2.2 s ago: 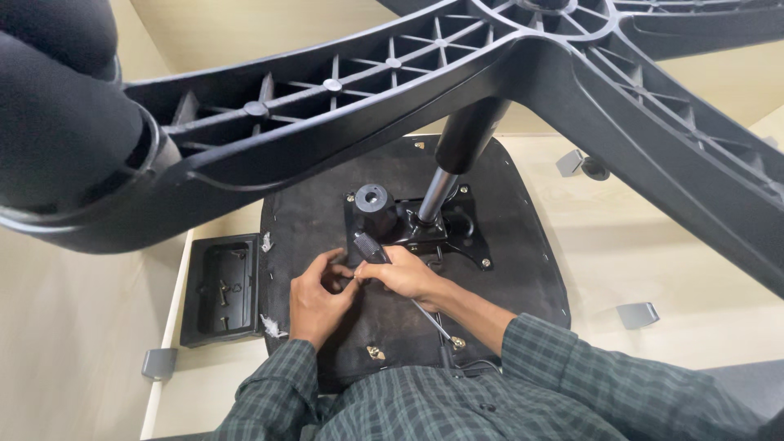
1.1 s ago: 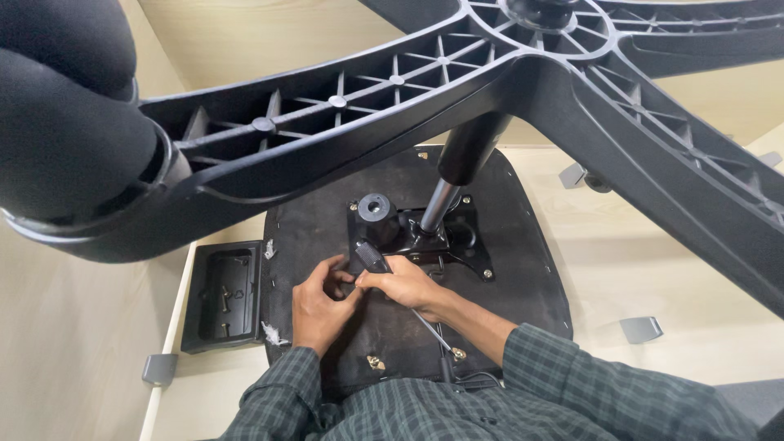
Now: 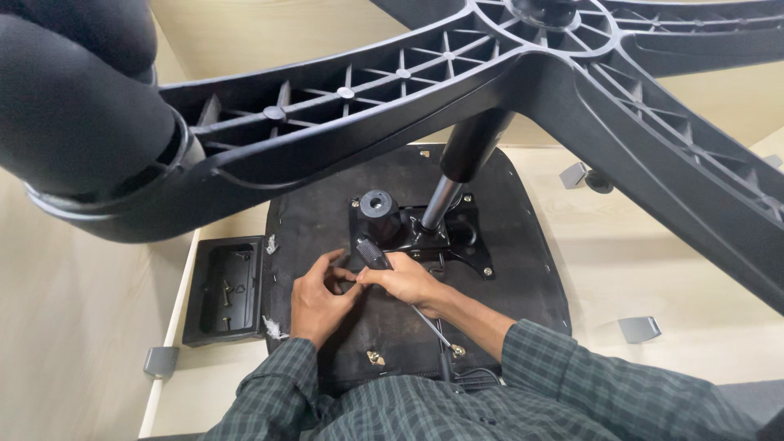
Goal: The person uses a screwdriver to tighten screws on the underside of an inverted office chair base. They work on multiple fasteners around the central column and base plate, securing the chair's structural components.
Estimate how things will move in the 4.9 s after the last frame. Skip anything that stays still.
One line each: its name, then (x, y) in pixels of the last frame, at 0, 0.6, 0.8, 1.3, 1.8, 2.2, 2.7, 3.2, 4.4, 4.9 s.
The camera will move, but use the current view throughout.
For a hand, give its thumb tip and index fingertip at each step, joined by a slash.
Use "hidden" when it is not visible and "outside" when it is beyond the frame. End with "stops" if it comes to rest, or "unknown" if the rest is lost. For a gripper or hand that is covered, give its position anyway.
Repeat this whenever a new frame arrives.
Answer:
black-handled screwdriver: (396, 284) (396, 283) (396, 285) (396, 283) (396, 283) (395, 283) (395, 284) (395, 285) (392, 238) (396, 236)
left hand: (363, 282)/(341, 251) (362, 284)/(344, 251) (362, 283)/(343, 251) (362, 285)/(343, 250) (362, 283)/(341, 251) (362, 283)/(342, 250) (363, 283)/(342, 251) (362, 286)/(343, 249) (364, 283)/(354, 275) (363, 285)/(353, 279)
right hand: (362, 278)/(361, 282) (362, 278)/(359, 281) (362, 279)/(359, 280) (363, 278)/(360, 280) (362, 276)/(359, 280) (363, 278)/(360, 281) (362, 279)/(360, 281) (360, 279)/(362, 281) (371, 227)/(381, 236) (374, 223)/(380, 235)

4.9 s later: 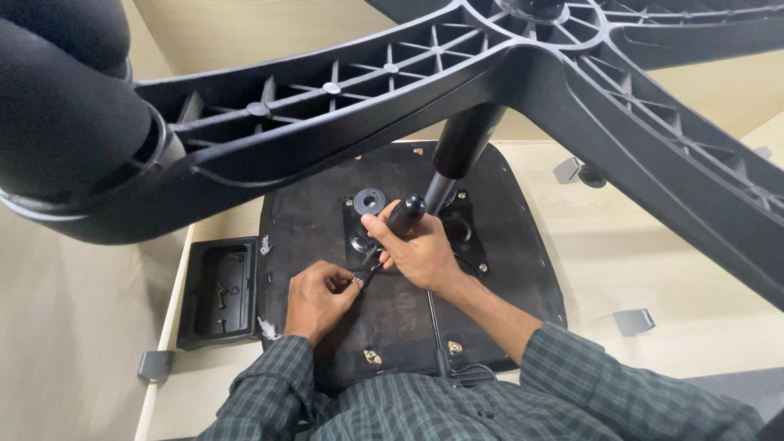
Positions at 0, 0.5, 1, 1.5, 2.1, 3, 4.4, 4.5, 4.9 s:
black-handled screwdriver: (391, 234) (386, 235) (389, 235) (389, 234) (391, 229) (374, 232) (392, 270) (392, 271) (391, 278)
left hand: (359, 283)/(349, 278) (359, 282)/(347, 277) (361, 284)/(347, 281) (358, 287)/(344, 283) (362, 285)/(351, 277) (358, 287)/(348, 281) (354, 286)/(348, 261) stops
right hand: (368, 221)/(374, 233) (363, 223)/(371, 233) (364, 226)/(370, 235) (363, 222)/(370, 234) (368, 222)/(375, 226) (353, 238)/(365, 236) (357, 268)/(361, 274) (355, 271)/(355, 273) (354, 276)/(357, 279)

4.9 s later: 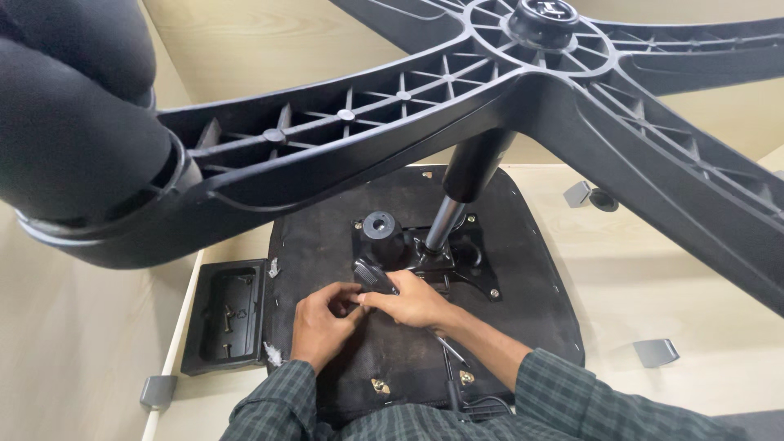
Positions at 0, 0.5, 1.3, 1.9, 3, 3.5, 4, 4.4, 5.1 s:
black-handled screwdriver: (399, 303) (402, 290) (403, 253) (419, 254) (399, 260) (383, 261) (363, 266) (374, 252) (368, 253)
left hand: (366, 306)/(356, 286) (367, 310)/(358, 282) (367, 308)/(366, 287) (367, 309)/(361, 291) (364, 312)/(362, 301) (365, 309)/(362, 300) (369, 314)/(363, 302) (367, 313)/(357, 303) (366, 316)/(363, 304)
right hand: (362, 299)/(365, 302) (366, 280)/(377, 293) (382, 245)/(389, 251) (399, 245)/(401, 254) (378, 248)/(386, 261) (355, 266)/(376, 274) (342, 279)/(357, 266) (364, 274)/(359, 254) (351, 277)/(357, 253)

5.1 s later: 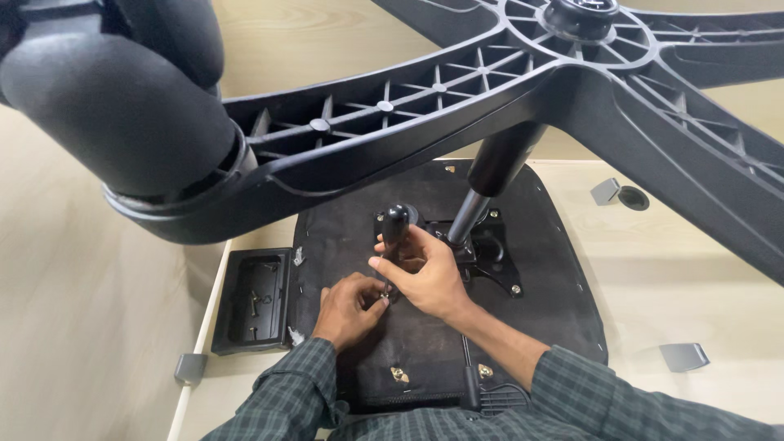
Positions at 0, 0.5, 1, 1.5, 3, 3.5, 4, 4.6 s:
black-handled screwdriver: (392, 241) (404, 243) (394, 256) (389, 248) (409, 260) (413, 289) stops
left hand: (387, 304)/(385, 292) (388, 304)/(385, 294) (389, 302)/(381, 293) (390, 301)/(377, 293) (392, 292)/(378, 294) (386, 297)/(380, 287) (386, 296)/(380, 288) (386, 288)/(375, 294)
right hand: (375, 264)/(381, 241) (390, 259)/(388, 241) (372, 272)/(371, 252) (369, 270)/(373, 246) (382, 264)/(395, 277) (384, 290)/(383, 289) (386, 293)/(386, 292) (388, 295)/(398, 300)

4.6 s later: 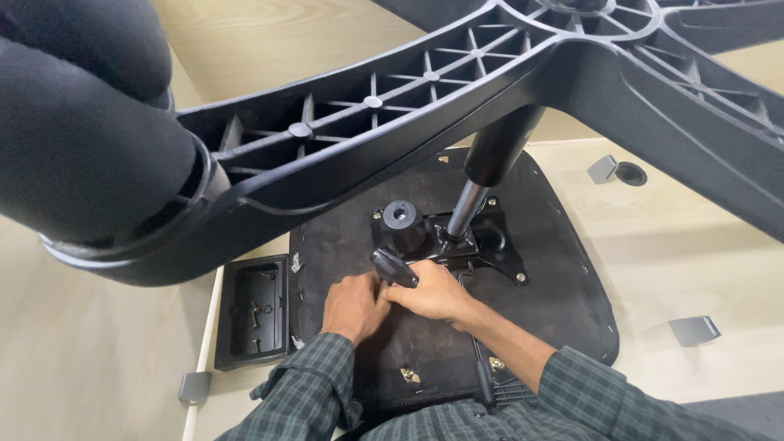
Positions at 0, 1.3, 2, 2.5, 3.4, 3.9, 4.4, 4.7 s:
left hand: (386, 286)/(375, 293) (383, 285)/(373, 288) (398, 297)/(386, 290) (384, 281)/(375, 283) (396, 297)/(385, 292) (383, 295)/(386, 290) (400, 294)/(384, 291) (391, 280)/(379, 288)

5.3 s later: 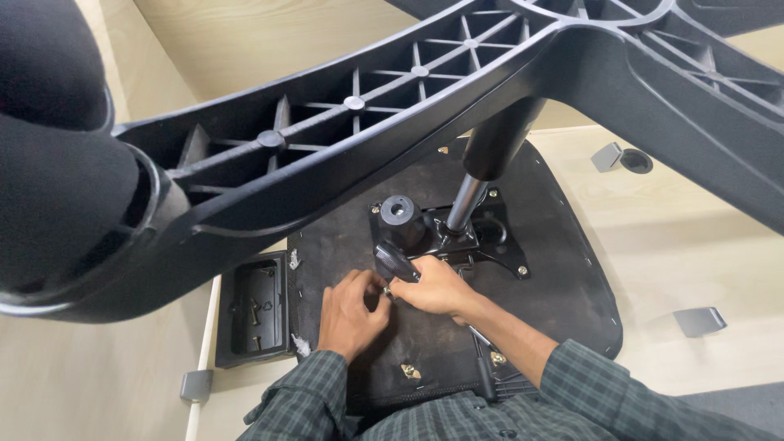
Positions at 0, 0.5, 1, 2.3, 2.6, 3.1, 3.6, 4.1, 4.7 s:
left hand: (385, 297)/(380, 288) (397, 285)/(380, 290) (382, 283)/(374, 275) (382, 285)/(382, 286) (397, 297)/(380, 292) (388, 279)/(376, 291) (391, 298)/(384, 288) (391, 280)/(375, 289) (390, 294)/(379, 287)
right hand: (395, 287)/(399, 294) (396, 282)/(401, 289) (396, 284)/(400, 289) (396, 285)/(399, 288) (398, 285)/(403, 291) (394, 283)/(397, 288) (398, 284)/(403, 292) (393, 280)/(390, 281) (393, 285)/(394, 289)

